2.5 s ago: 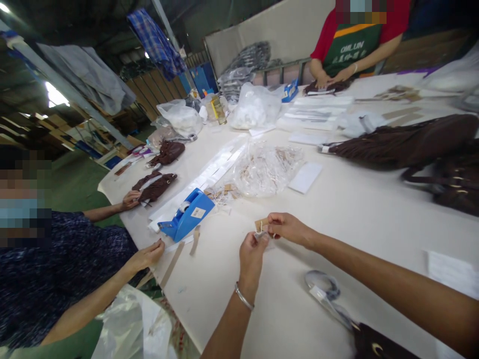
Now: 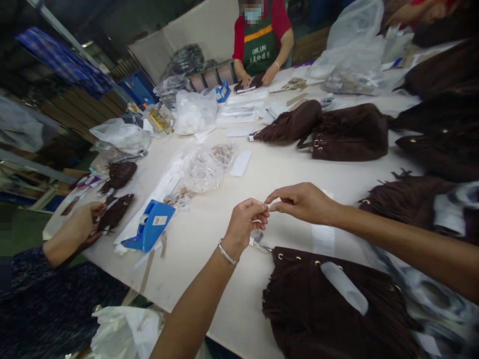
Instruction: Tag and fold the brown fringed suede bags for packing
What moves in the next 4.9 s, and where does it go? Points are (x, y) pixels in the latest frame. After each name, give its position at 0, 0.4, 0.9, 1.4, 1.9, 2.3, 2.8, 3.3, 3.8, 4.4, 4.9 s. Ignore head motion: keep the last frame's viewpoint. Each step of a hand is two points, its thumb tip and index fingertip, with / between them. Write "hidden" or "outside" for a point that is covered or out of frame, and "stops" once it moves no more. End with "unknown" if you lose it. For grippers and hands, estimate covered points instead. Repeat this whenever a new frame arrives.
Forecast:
brown paper hang tag with string: (272, 206) (275, 205) (278, 219) (284, 226) (277, 232) (276, 234) (275, 237) (272, 242) (268, 248) (263, 259) (261, 244)
left hand: (267, 207)/(265, 212) (265, 208)/(269, 218) (272, 226)/(269, 231) (267, 250)/(270, 235) (260, 252)/(266, 244) (260, 252)/(266, 243) (259, 254)/(266, 243) (261, 264)/(264, 261) (267, 255)/(269, 264) (259, 263)/(263, 271) (252, 245)/(256, 255)
right hand: (273, 207)/(268, 204) (271, 208)/(270, 210) (274, 222)/(273, 226) (282, 231)/(279, 234) (275, 235)/(272, 238) (275, 236)/(272, 239) (275, 238)/(271, 241) (275, 241)/(273, 247) (272, 246)/(267, 247) (268, 253)/(265, 257) (268, 244)/(264, 244)

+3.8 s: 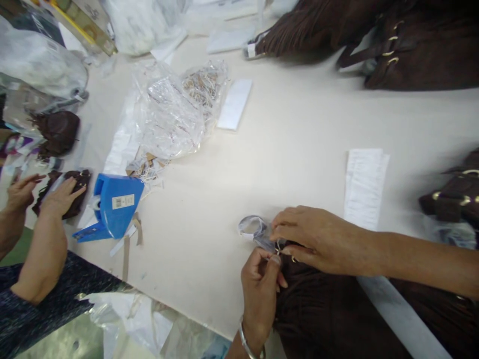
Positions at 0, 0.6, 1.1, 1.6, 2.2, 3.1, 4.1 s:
brown paper hang tag with string: (278, 246) (274, 269) (272, 253) (272, 249) (279, 239) (290, 233) (289, 236)
left hand: (278, 254)/(279, 265) (267, 276)/(272, 284) (258, 258)/(264, 270) (275, 253)/(273, 244) (272, 257)/(274, 267) (267, 259)/(263, 231) (269, 260)/(258, 232)
right hand: (288, 249)/(279, 248) (282, 265)/(277, 266) (284, 253)/(277, 250) (275, 252)/(280, 251) (296, 229)/(281, 227) (304, 239)/(282, 231) (286, 237)/(275, 232)

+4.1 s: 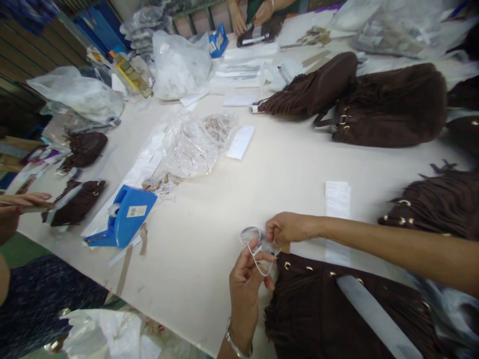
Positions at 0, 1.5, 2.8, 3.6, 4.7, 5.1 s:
brown paper hang tag with string: (281, 245) (295, 242) (282, 239) (269, 240) (266, 255) (271, 264)
brown fringed suede bag: (348, 313) (348, 313) (348, 313) (348, 313) (348, 313) (357, 323)
left hand: (265, 261)/(256, 241) (264, 242)/(255, 218) (263, 245)/(262, 222) (265, 249)/(261, 228) (259, 266)/(251, 241) (262, 269)/(249, 238)
right hand: (279, 248)/(270, 244) (295, 242)/(295, 239) (285, 239)/(281, 243) (277, 241)/(268, 235) (292, 235)/(280, 232) (283, 253)/(277, 255)

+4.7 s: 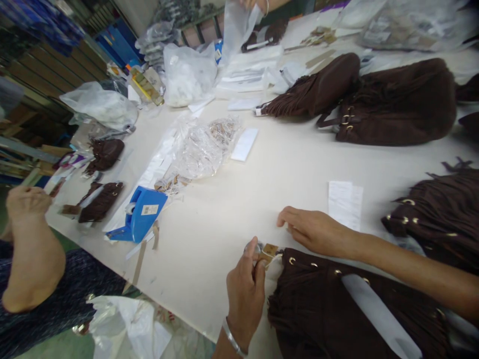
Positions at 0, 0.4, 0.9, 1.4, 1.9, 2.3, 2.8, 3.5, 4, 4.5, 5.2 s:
brown paper hang tag with string: (268, 252) (273, 261) (236, 264) (251, 268) stops
brown fringed suede bag: (352, 309) (352, 317) (353, 323) (356, 333) (351, 341) (347, 342) outside (358, 329) (358, 329) (359, 319) (363, 324)
coiled strap in plastic wrap: (256, 249) (256, 249) (256, 249) (256, 249) (256, 249) (256, 249) (256, 249) (258, 239) (299, 229) (305, 237) (318, 238)
left hand: (260, 261)/(253, 238) (262, 264)/(251, 234) (234, 276)/(229, 262) (240, 261)/(235, 246) (283, 259)/(297, 238) (321, 304)/(329, 274) outside (257, 258)/(256, 258) (296, 243)/(295, 238) (292, 247)/(297, 236) (314, 265)/(321, 267)
right hand: (292, 233)/(281, 230) (283, 250)/(277, 251) (293, 266)/(284, 253) (294, 257)/(287, 247) (383, 275)/(367, 264) (377, 290)/(360, 268) outside (268, 241)/(259, 225) (303, 240)/(281, 220) (309, 248)/(297, 236) (315, 226)/(306, 226)

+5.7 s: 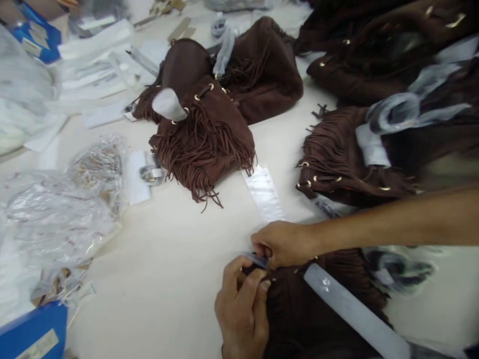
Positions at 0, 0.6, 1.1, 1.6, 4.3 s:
brown fringed suede bag: (322, 309) (324, 303) (336, 327) (334, 318) (308, 273)
left hand: (259, 282)/(265, 274) (258, 278)/(262, 270) (264, 276)/(264, 274) (323, 271)/(314, 268) (298, 265)/(296, 257)
right hand: (272, 269)/(264, 258) (279, 266)/(284, 270) (365, 271)/(347, 252) (422, 283)/(424, 276) unknown

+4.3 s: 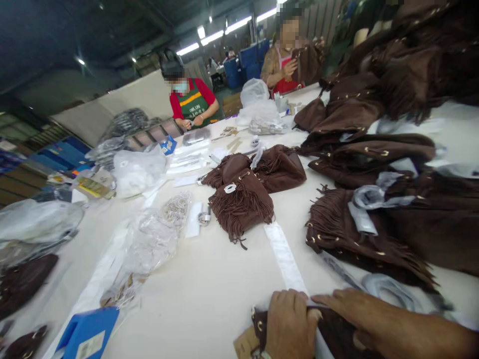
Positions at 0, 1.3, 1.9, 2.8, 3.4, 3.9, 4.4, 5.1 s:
brown fringed suede bag: (322, 331) outside outside outside outside outside outside outside
left hand: (310, 318)/(308, 308) outside outside outside outside outside outside outside

